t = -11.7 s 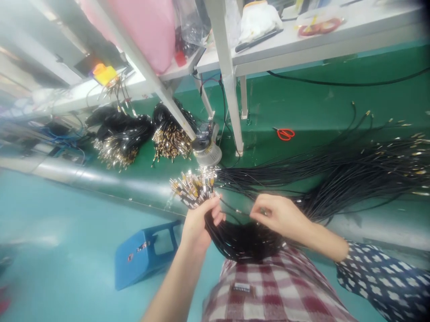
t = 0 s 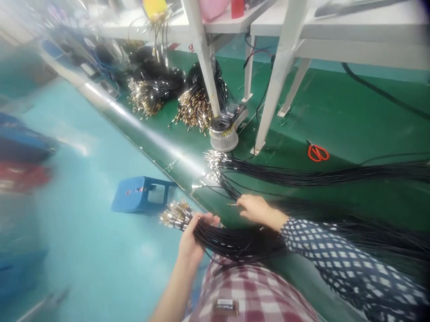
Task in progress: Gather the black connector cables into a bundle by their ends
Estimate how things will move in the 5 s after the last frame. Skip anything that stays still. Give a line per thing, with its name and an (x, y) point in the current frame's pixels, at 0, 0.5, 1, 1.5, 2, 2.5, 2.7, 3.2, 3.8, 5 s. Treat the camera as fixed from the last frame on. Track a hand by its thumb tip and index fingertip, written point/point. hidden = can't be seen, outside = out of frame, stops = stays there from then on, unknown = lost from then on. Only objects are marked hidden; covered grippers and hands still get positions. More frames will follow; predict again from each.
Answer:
bundle of black connector cables: (235, 243) (212, 250) (222, 253) (228, 253) (222, 251) (224, 253) (224, 252) (219, 247) (218, 242) (223, 246)
single black connector cable: hidden hidden (235, 199) (246, 190) (246, 244) (251, 241) (229, 232) hidden hidden hidden
single black connector cable: hidden hidden hidden hidden hidden hidden hidden hidden (239, 188) (230, 221)
left hand: (200, 212)/(201, 217) (195, 213)/(190, 224) (196, 217)/(192, 224) (198, 214)/(197, 219) (210, 209)/(214, 207) (214, 212)/(218, 208) (215, 211)/(220, 204) (208, 213)/(212, 211) (198, 211)/(195, 219) (217, 205)/(217, 206)
right hand: (245, 210)/(243, 204) (236, 203)/(236, 203) (232, 204)/(232, 199) (244, 192)/(246, 193) (248, 249)/(251, 248) (245, 244)/(252, 248) (232, 225)/(235, 234) (235, 225)/(243, 241) (236, 188)/(238, 195) (230, 224)/(233, 231)

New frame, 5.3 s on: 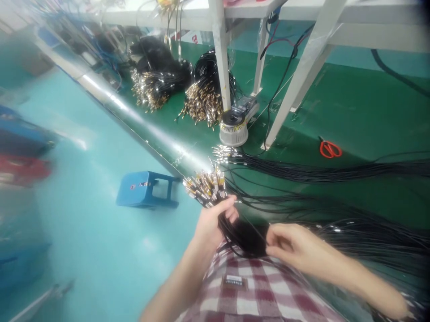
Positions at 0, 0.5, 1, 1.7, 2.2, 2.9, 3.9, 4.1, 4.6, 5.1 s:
bundle of black connector cables: (247, 239) (246, 241) (242, 235) (245, 234) (246, 237) (246, 240) (241, 233) (243, 232) (244, 233) (240, 230)
single black connector cable: (267, 242) (246, 218) hidden hidden hidden hidden hidden hidden hidden hidden
single black connector cable: hidden hidden (242, 195) (274, 241) (270, 244) (251, 220) hidden hidden hidden hidden
single black connector cable: hidden hidden hidden hidden hidden hidden (252, 197) (275, 222) (272, 238) (261, 225)
left hand: (235, 199)/(234, 200) (233, 200)/(237, 195) (221, 204)/(216, 216) (224, 196)/(224, 187) (232, 200)/(233, 193) (233, 201)/(233, 201) (220, 200)/(220, 199) (222, 197)/(221, 189) (223, 199)/(225, 192) (221, 199)/(225, 197)
right hand: (263, 244)/(267, 245) (245, 217)/(250, 230) (238, 197)/(242, 197) (279, 248)/(275, 251) (274, 252)/(271, 256) (250, 221)/(253, 223) (249, 196)/(252, 203) (275, 225)/(274, 233) (275, 241)/(277, 256) (260, 216)/(261, 225)

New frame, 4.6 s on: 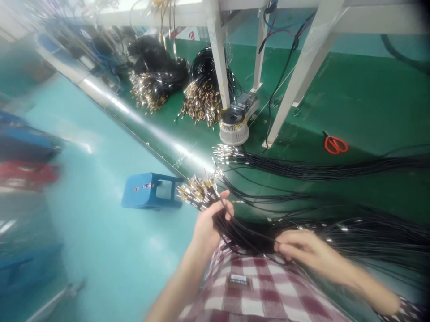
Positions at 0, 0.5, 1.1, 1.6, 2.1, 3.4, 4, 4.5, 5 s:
bundle of black connector cables: (247, 237) (243, 234) (248, 232) (249, 232) (248, 235) (251, 240) (254, 244) (256, 239) (242, 243)
single black connector cable: (277, 242) (265, 228) hidden hidden hidden hidden hidden hidden hidden
single black connector cable: hidden hidden (266, 193) (271, 217) (277, 243) (246, 211) (251, 217) hidden hidden
left hand: (225, 202)/(227, 194) (223, 202)/(227, 200) (223, 200)/(218, 207) (226, 198)/(227, 192) (228, 198)/(228, 200) (237, 202)/(236, 205) (236, 205)/(235, 206) (228, 199)/(228, 202) (223, 204)/(229, 203)
right hand: (280, 245)/(283, 259) (263, 218)/(265, 227) (259, 191)/(261, 194) (272, 221)/(276, 227) (279, 247)/(284, 256) (244, 211)/(245, 224) (248, 225)/(254, 225) (297, 249)/(298, 245) (231, 210)/(234, 224)

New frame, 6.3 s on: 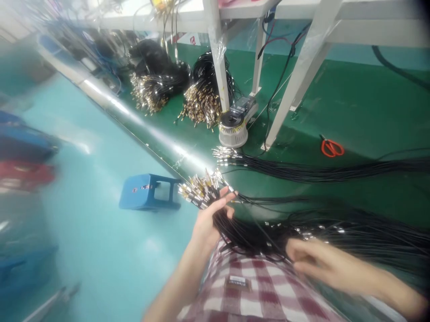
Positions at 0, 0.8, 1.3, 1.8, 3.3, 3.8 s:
bundle of black connector cables: (249, 237) (245, 239) (246, 240) (241, 238) (245, 235) (239, 237)
single black connector cable: (288, 256) (263, 233) (241, 216) (255, 243) hidden hidden
single black connector cable: hidden hidden hidden hidden (282, 241) (246, 227)
left hand: (226, 200)/(226, 192) (230, 205)/(231, 200) (235, 207)/(236, 206) (232, 202)/(233, 203) (225, 201)/(226, 201) (223, 204)/(227, 197)
right hand: (294, 264)/(300, 269) (259, 238)/(262, 249) (237, 219)/(241, 223) (263, 251)/(263, 251) (281, 247)/(291, 256) (246, 228)/(253, 241)

